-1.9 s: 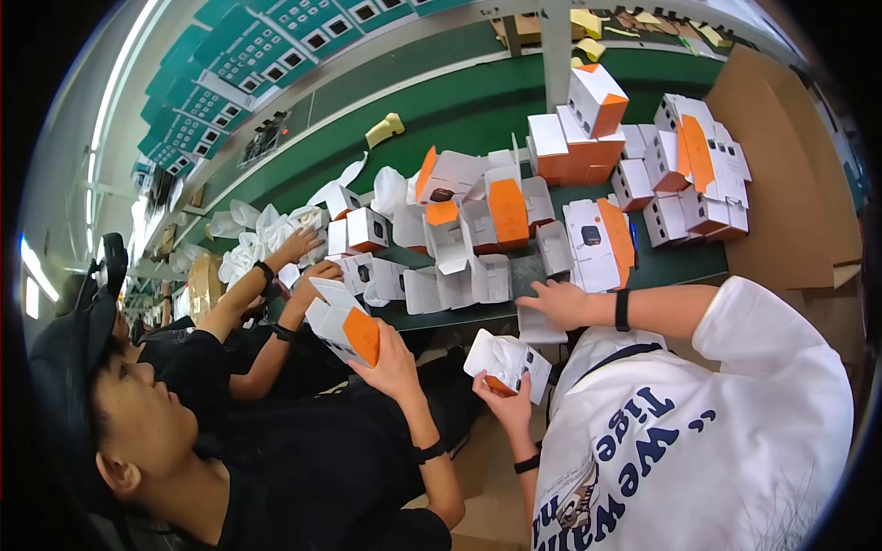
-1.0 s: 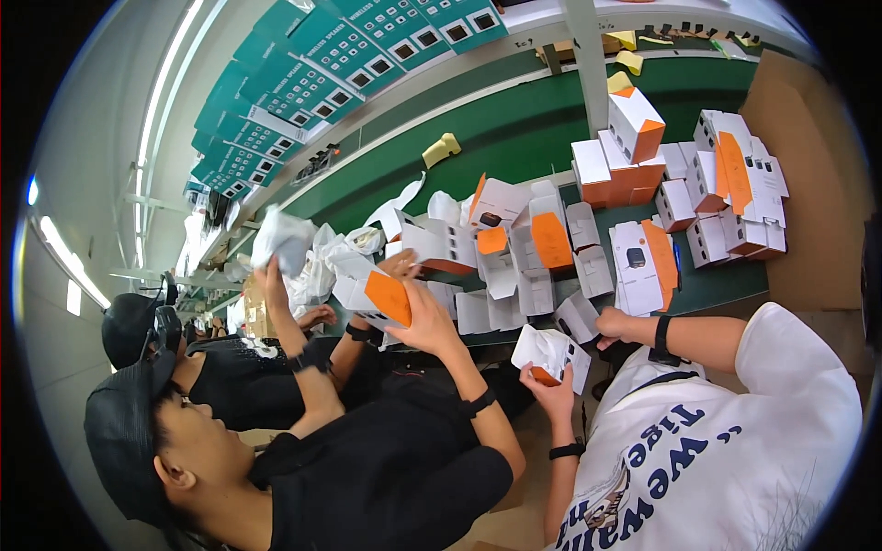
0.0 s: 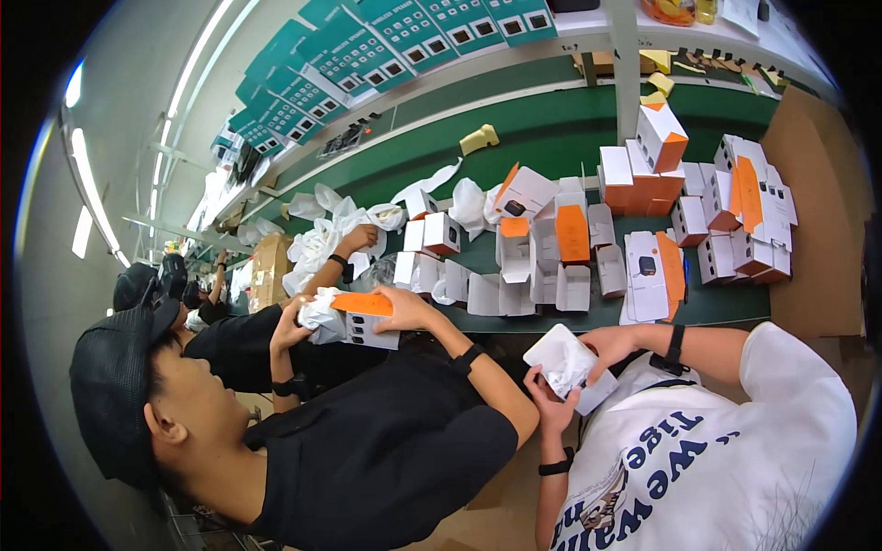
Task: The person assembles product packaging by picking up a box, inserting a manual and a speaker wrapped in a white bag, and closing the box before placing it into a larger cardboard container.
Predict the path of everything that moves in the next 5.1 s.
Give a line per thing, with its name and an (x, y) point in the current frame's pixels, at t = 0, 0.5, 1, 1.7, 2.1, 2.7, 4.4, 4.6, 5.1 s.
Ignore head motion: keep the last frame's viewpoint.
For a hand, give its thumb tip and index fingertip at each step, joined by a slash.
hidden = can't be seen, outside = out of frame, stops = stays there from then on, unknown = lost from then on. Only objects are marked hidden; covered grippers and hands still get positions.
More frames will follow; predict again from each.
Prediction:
white and orange box with bagged speaker: (569, 369) (443, 215) (387, 220) (391, 241) (389, 228) stops
white and orange speaker box: (653, 275) (653, 275) (653, 275) (653, 275) (653, 275) (650, 276) (624, 323) (616, 334) (621, 344)
left hand: (578, 387)/(536, 363) (567, 426)/(558, 423) (382, 274)/(370, 271) (421, 333)/(418, 327) (563, 448)/(564, 440) (610, 397)/(607, 391) (631, 336)/(575, 323) (625, 342)/(568, 335) (639, 341)/(592, 349)
right hand: (590, 383)/(574, 360) (462, 253)/(467, 193) (389, 239)/(401, 208) (402, 248)/(407, 219) (390, 288)/(391, 263) (647, 288)/(671, 268) (647, 340)/(637, 305) (642, 359)/(622, 325) (637, 342)/(626, 315)

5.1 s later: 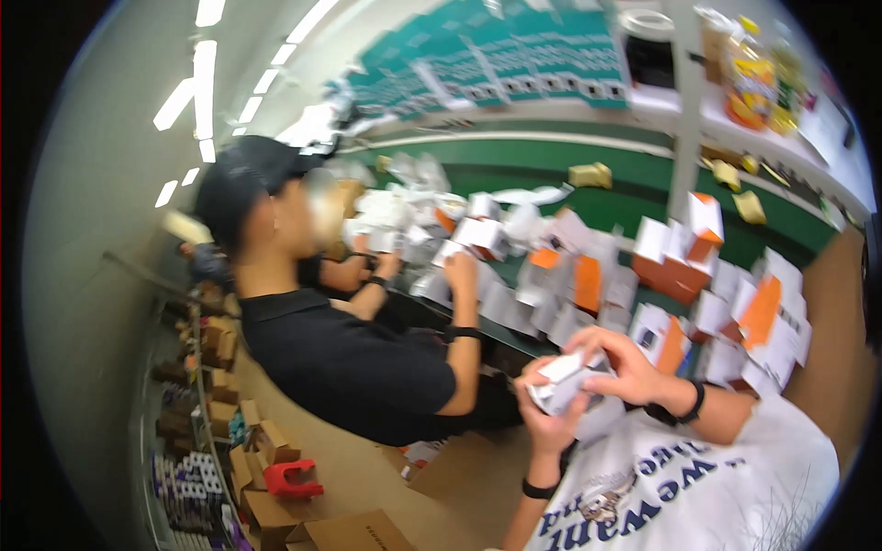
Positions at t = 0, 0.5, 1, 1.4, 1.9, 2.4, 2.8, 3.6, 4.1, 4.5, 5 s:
white and orange speaker box: (568, 384) (576, 387) (593, 375) (596, 379) (574, 375) (548, 232) (486, 241) hidden hidden hidden hidden
white and orange speaker box: (657, 337) (657, 337) (657, 337) (657, 337) (657, 337) (657, 337) (657, 337) (657, 337) (685, 336) (697, 342) (718, 342)
left hand: (588, 391)/(547, 379) (588, 398)/(547, 392) (614, 393)/(567, 389) (614, 394)/(583, 391) (502, 379)/(516, 372) (555, 418)/(547, 412) (559, 461)/(549, 458) (587, 411)/(583, 406) (630, 378)/(605, 364) (632, 385)/(605, 365) (625, 376)/(619, 364)
right hand: (582, 389)/(584, 364) (583, 398)/(588, 379) (597, 370)/(596, 353) (603, 383)/(591, 340) (605, 390)/(604, 346) (590, 254)/(581, 230) (510, 229)/(499, 226) (512, 257)/(515, 244) (667, 389)/(672, 390) (642, 389)/(651, 385) (650, 373)/(673, 355)

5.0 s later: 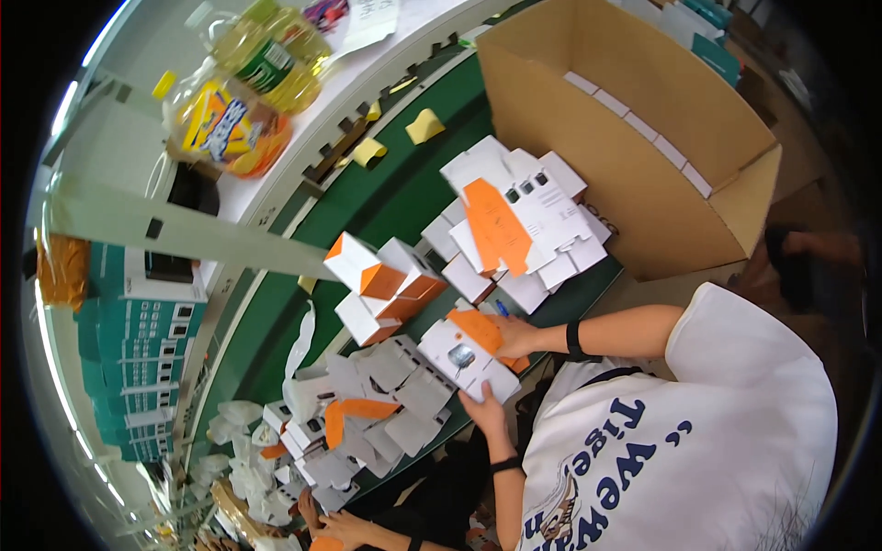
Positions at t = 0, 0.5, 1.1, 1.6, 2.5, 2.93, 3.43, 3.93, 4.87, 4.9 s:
white and orange speaker box: (473, 354) (391, 468) (407, 540) outside outside outside outside outside outside outside
left hand: (484, 382)/(470, 380) (449, 423)/(425, 412) (449, 477)/(394, 485) (474, 463)/(399, 478) (461, 509)/(425, 544) (461, 502)/(429, 543) (462, 506)/(431, 537) (459, 497)/(431, 527) (457, 490)/(425, 524) (451, 491)/(420, 530)
right hand: (494, 356)/(491, 317) (451, 396)/(413, 345) (436, 485)/(413, 453) (448, 447)/(461, 436) (446, 533)/(410, 522) (421, 509)/(412, 506) (423, 528)/(404, 515) (457, 513)/(420, 488) (445, 509)/(437, 492) (442, 508)/(436, 491)

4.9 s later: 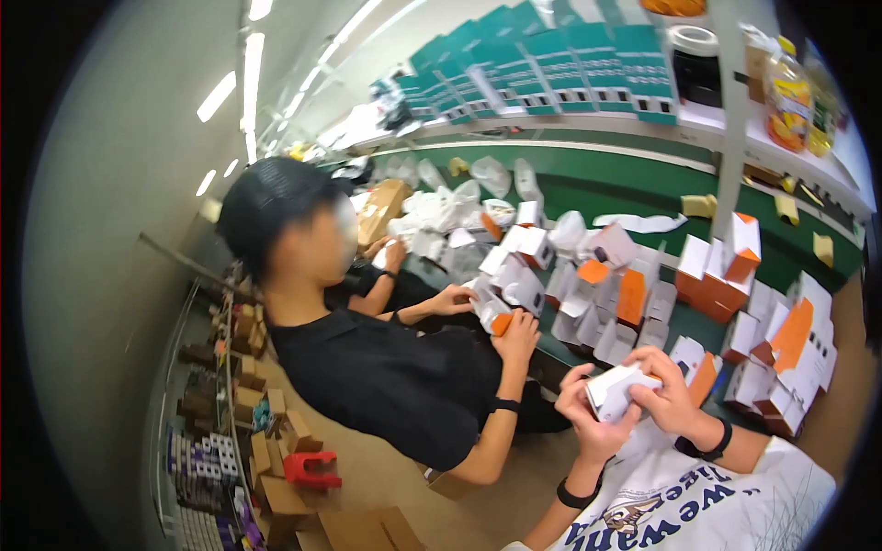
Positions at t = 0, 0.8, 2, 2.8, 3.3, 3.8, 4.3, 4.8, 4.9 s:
white and orange speaker box: (620, 393) (636, 391) (656, 383) (661, 369) (660, 371) (662, 357) (614, 365) (699, 316) (687, 319)
left hand: (640, 397)/(587, 387) (653, 396)/(621, 394) (653, 414)/(614, 407) (654, 415)/(614, 389) (645, 428)/(605, 392) (639, 414)/(600, 375) (515, 383)/(541, 353) outside/(653, 532) outside
right hand: (626, 396)/(634, 384) (636, 379)/(634, 349) (647, 410)/(633, 363) (636, 397)/(631, 348) (634, 396)/(634, 350) (655, 368)/(633, 331) (640, 398)/(643, 355) (699, 314)/(701, 312) (686, 310)/(690, 309)

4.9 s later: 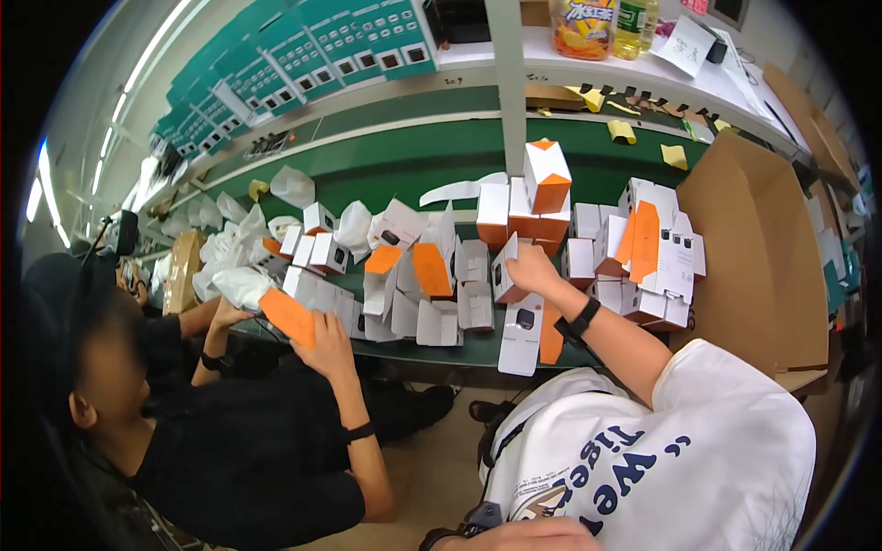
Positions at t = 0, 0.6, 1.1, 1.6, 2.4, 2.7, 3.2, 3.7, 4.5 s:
white and orange speaker box: (531, 332) (531, 332) (567, 309) (575, 314) (639, 308) (565, 342) (586, 346) (581, 366) (551, 360)
left hand: outside outside outside/(644, 544) (522, 380)/(514, 377) (498, 356)/(468, 335) (494, 377)/(456, 360) (516, 382)/(448, 354) (519, 385)/(462, 383) (517, 384)/(471, 396)
right hand: (511, 259)/(516, 256) (546, 348)/(541, 321) (536, 340)/(544, 289) (554, 321)/(562, 301) (544, 316)/(556, 271) (508, 356)/(512, 309) (513, 380)/(510, 314) (512, 388)/(508, 342) (502, 372)/(484, 329)

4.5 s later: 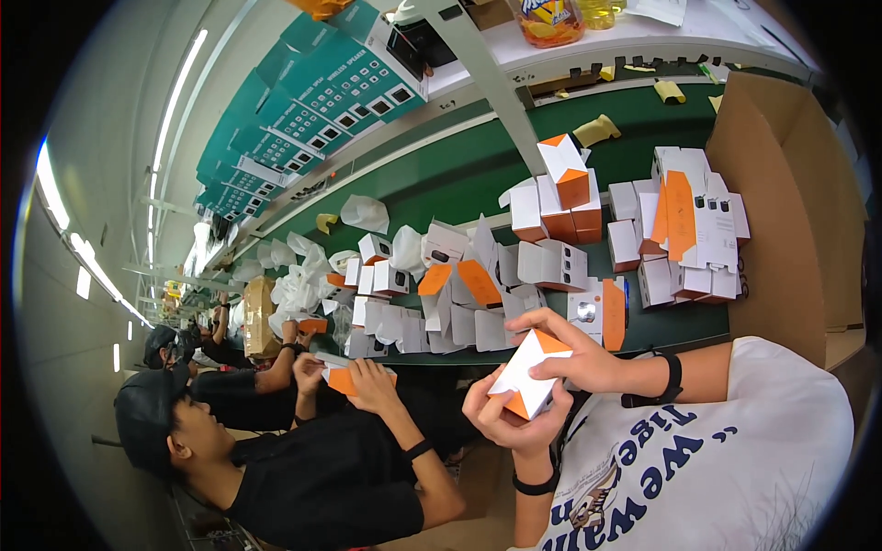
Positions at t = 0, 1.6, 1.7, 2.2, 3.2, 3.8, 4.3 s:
white and orange speaker box: (531, 373) (604, 288) (611, 270) (579, 263) (562, 265) stops
white and orange speaker box: (597, 311) (595, 335) (591, 343) (569, 364) (540, 361) (542, 364) (550, 364)
left hand: (551, 383)/(505, 398) (582, 351)/(574, 352) (573, 364)/(567, 366) (554, 398)/(547, 398) (543, 362)/(535, 351) (548, 363)/(530, 351) (564, 354)/(503, 341)
right hand: (536, 373)/(516, 334) (613, 301)/(614, 295) (610, 292)/(611, 285) (571, 283)/(574, 258) (545, 333)/(547, 302) (550, 341)/(553, 315) (557, 341)/(549, 331)

